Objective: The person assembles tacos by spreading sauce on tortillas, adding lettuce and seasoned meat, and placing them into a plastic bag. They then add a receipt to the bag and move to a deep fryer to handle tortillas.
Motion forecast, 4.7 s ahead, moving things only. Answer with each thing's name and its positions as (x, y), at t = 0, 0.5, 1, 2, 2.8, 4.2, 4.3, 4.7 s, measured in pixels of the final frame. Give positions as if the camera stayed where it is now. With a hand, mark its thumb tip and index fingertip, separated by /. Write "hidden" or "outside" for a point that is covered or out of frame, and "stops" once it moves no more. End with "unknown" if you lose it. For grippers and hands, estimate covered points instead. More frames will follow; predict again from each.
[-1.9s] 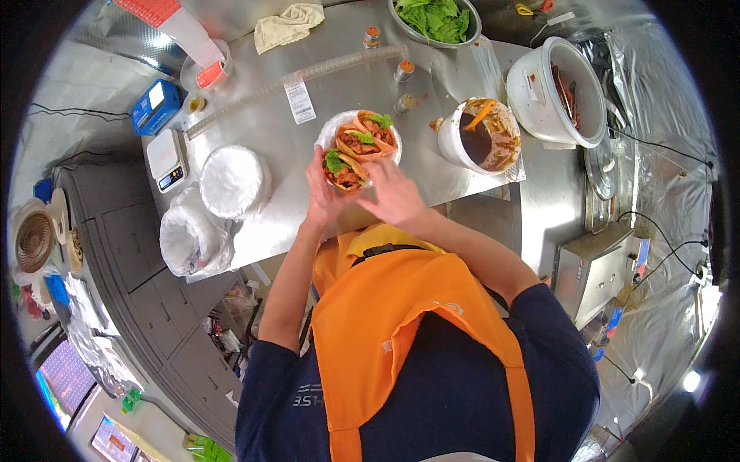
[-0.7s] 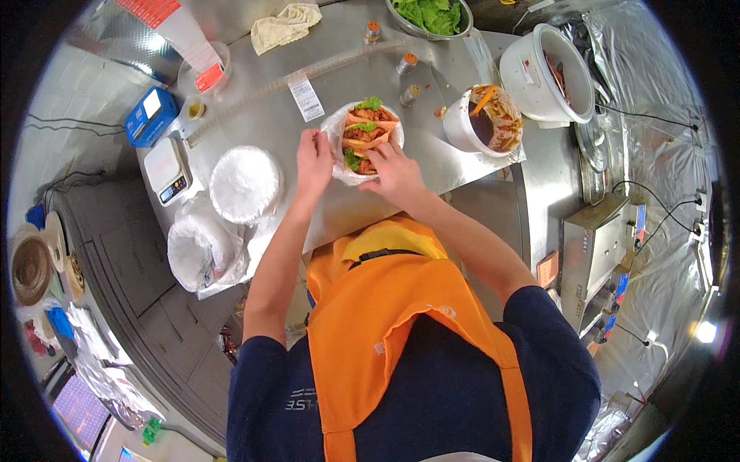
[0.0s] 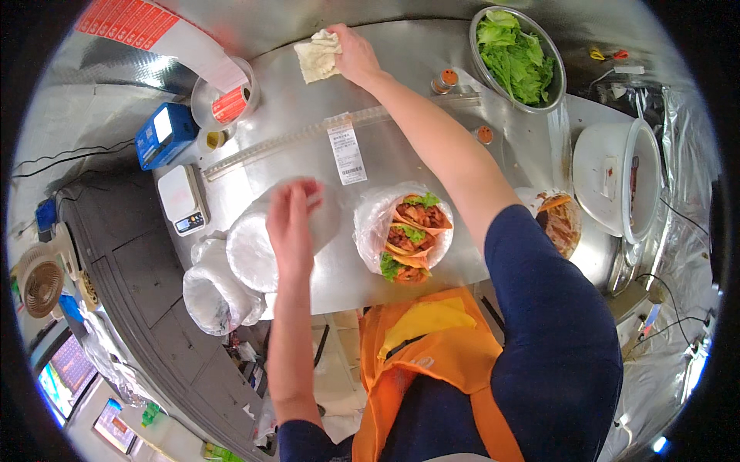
beige cloth: (318, 55) (296, 70) (317, 65) stops
shaker of greenish-brown spice: hidden hidden (474, 177) (474, 256) (448, 312) (486, 175) (478, 172) (476, 173)
left hand: (297, 188)/(305, 179) (302, 70)/(328, 55) (306, 90)/(276, 67) (366, 207)/(358, 209) (351, 272)/(354, 264) (346, 265)/(350, 259) (347, 261)/(351, 254) (348, 254)/(351, 249)
right hand: (327, 51)/(329, 31) (326, 93)/(329, 60) (461, 185)/(484, 172) (467, 232)/(462, 222) (442, 278)/(437, 278) (459, 174)/(480, 159) (456, 166)/(482, 154) (461, 128)/(479, 114)

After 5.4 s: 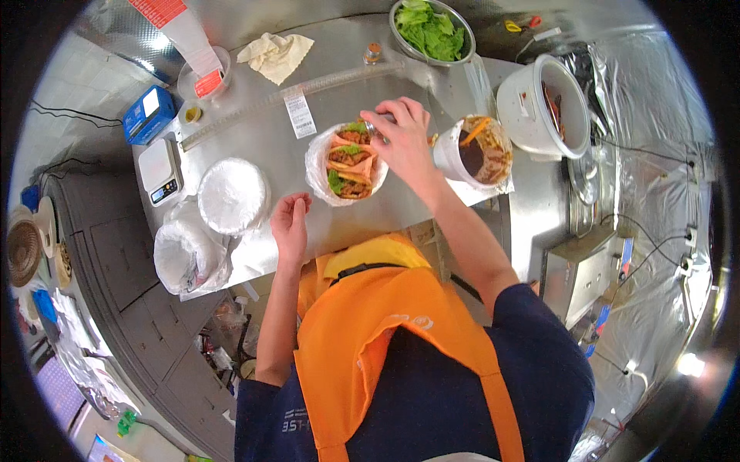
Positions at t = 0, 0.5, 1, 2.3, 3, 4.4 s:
clear plastic bag of tacos: (348, 163) (348, 163) (348, 163) (348, 163) (349, 170) (334, 175)
shaker of orange-red spice: (377, 126) (390, 159) (374, 167) (418, 87) (404, 89) (404, 89)
left hand: (300, 206)/(305, 203) (298, 218)/(304, 215) (303, 224)/(308, 223) (316, 176)/(304, 169) (324, 166)/(324, 170) (328, 151)/(338, 143)
right hand: (379, 135)/(367, 118) (389, 160)/(372, 142) (378, 171)/(359, 150) (405, 88)/(419, 79) (382, 166)/(390, 169) (342, 155)/(341, 149)

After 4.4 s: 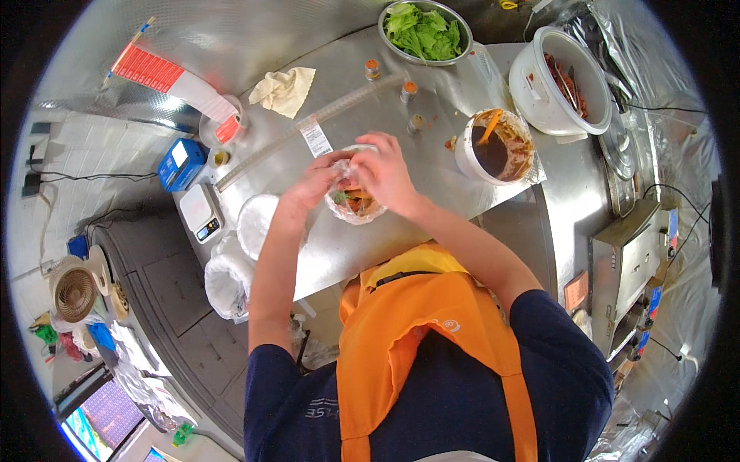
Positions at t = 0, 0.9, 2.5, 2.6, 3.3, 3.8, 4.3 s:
clear plastic bag of tacos: (355, 191) (360, 186) (360, 192) (361, 191) (255, 267) (235, 279) (238, 278)
left hand: (345, 168)/(355, 158) (342, 180)/(340, 161) (361, 189)/(361, 182) (361, 189)/(361, 181) (286, 291)/(234, 263) (231, 289)/(212, 273) (221, 287)/(222, 284)
right hand: (356, 171)/(354, 166) (372, 173)/(370, 175) (370, 181)/(369, 166) (370, 184)/(370, 168) (273, 287)/(267, 278) (235, 257)/(233, 248) (247, 263)/(255, 254)

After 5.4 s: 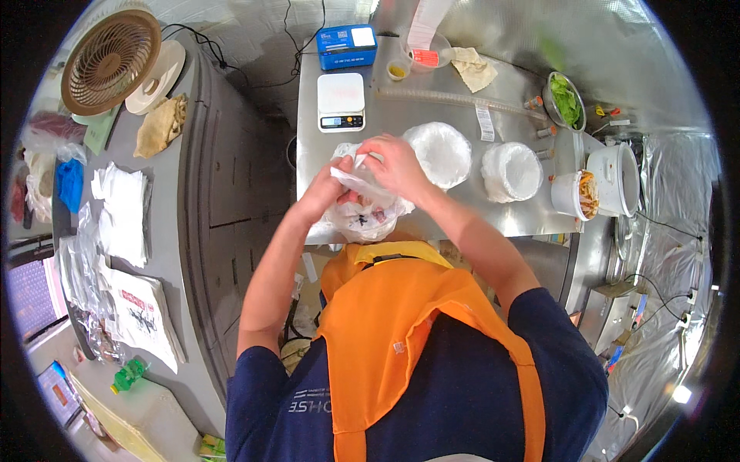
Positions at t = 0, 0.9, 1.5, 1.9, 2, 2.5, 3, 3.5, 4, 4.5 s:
white printed plastic takeaway bag: (363, 202) (363, 198) (368, 204) (369, 191) (374, 187) (386, 181) (386, 181) (386, 181) (378, 194) (376, 197)
strip of red stickers: (428, 23) (428, 23) (428, 23) (428, 23) (428, 23) outside (449, 2) (433, 19) stops
red and white seal sticker: hidden hidden hidden hidden hidden hidden (459, 37) (505, 89) (415, 163) (426, 166)
left hand: (356, 163)/(360, 174) (330, 199)/(322, 177) (345, 167)/(360, 157) (343, 182)/(339, 179) (361, 150)/(352, 137) (425, 5)/outside (445, 52)/(447, 45) (395, 80)/(383, 66) (353, 171)/(350, 154) (377, 168)/(374, 166)
right hand: (367, 165)/(363, 158) (395, 159)/(390, 159) (372, 184)/(360, 151) (400, 171)/(400, 155) (402, 168)/(398, 148) (463, 69)/(457, 60) (463, 52)/(462, 44) (514, 88)/(505, 87) (429, 154)/(424, 154) (434, 155)/(430, 157)

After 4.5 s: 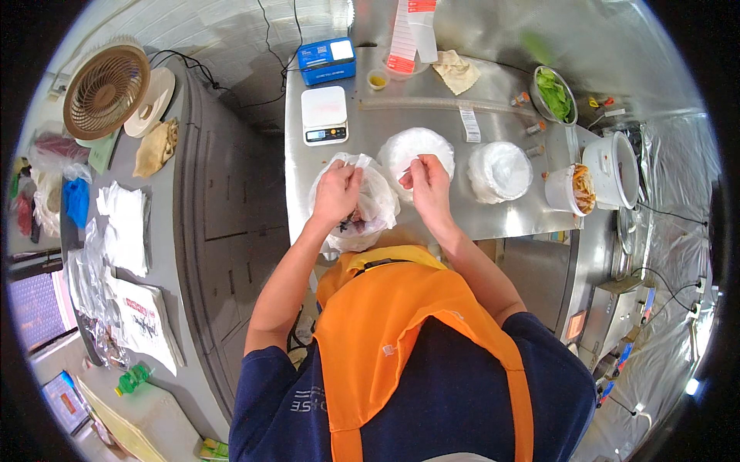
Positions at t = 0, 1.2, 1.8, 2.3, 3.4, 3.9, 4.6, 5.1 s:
red and white seal sticker: (406, 172) (377, 161) (377, 157) (379, 158) (335, 181) (351, 175) (359, 182) (362, 183)
left hand: (359, 177)/(357, 175) (337, 187)/(340, 174) (330, 188)/(321, 155) (342, 188)/(339, 162) (329, 181)/(337, 186) (353, 184)/(354, 186) (359, 186)/(358, 195) (362, 189)/(363, 195)
right hand: (413, 160)/(410, 162) (387, 156)/(382, 159) (388, 154)/(383, 155) (389, 153)/(383, 155) (347, 185)/(347, 178) (385, 147)/(380, 135) (462, 126)/(468, 129) (467, 118)/(470, 123)

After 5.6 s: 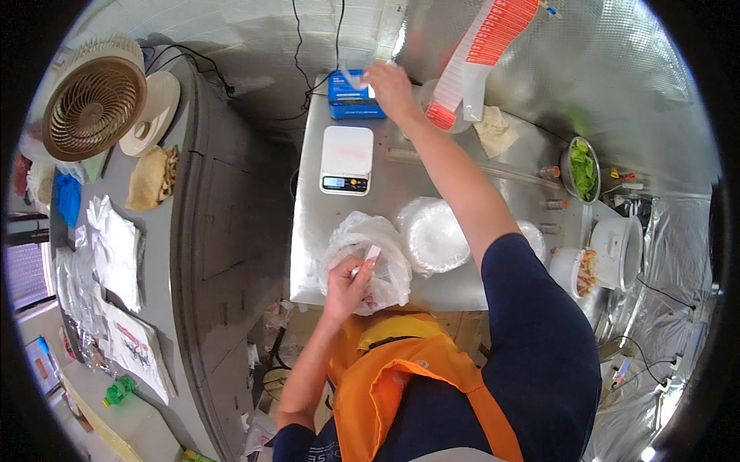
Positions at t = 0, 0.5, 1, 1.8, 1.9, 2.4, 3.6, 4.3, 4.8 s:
white printed plastic takeaway bag: (368, 263) (367, 264) (372, 271) (366, 279) (366, 283) (306, 424) outside hidden hidden
red and white seal sticker: (371, 255) (373, 267) (359, 246) (343, 254) (342, 260) (251, 433) hidden hidden hidden
paper receipt: (353, 80) (347, 93) (342, 212) (375, 272) (375, 276) outside hidden hidden hidden
left hand: (371, 264)/(370, 272) (373, 275)/(376, 273) (360, 254)/(365, 255) (354, 264)/(350, 245) (353, 270)/(347, 248) outside/(215, 436) (139, 449)/(117, 437) (507, 390)/(509, 385) (571, 339)/(572, 333)
right hand: (376, 84)/(371, 83) (355, 100)/(352, 83) (351, 205)/(350, 200) (368, 255)/(370, 234) (367, 258)/(367, 235) (302, 406)/(264, 384) (196, 427)/(181, 416) (493, 393)/(492, 389) (571, 350)/(570, 347)

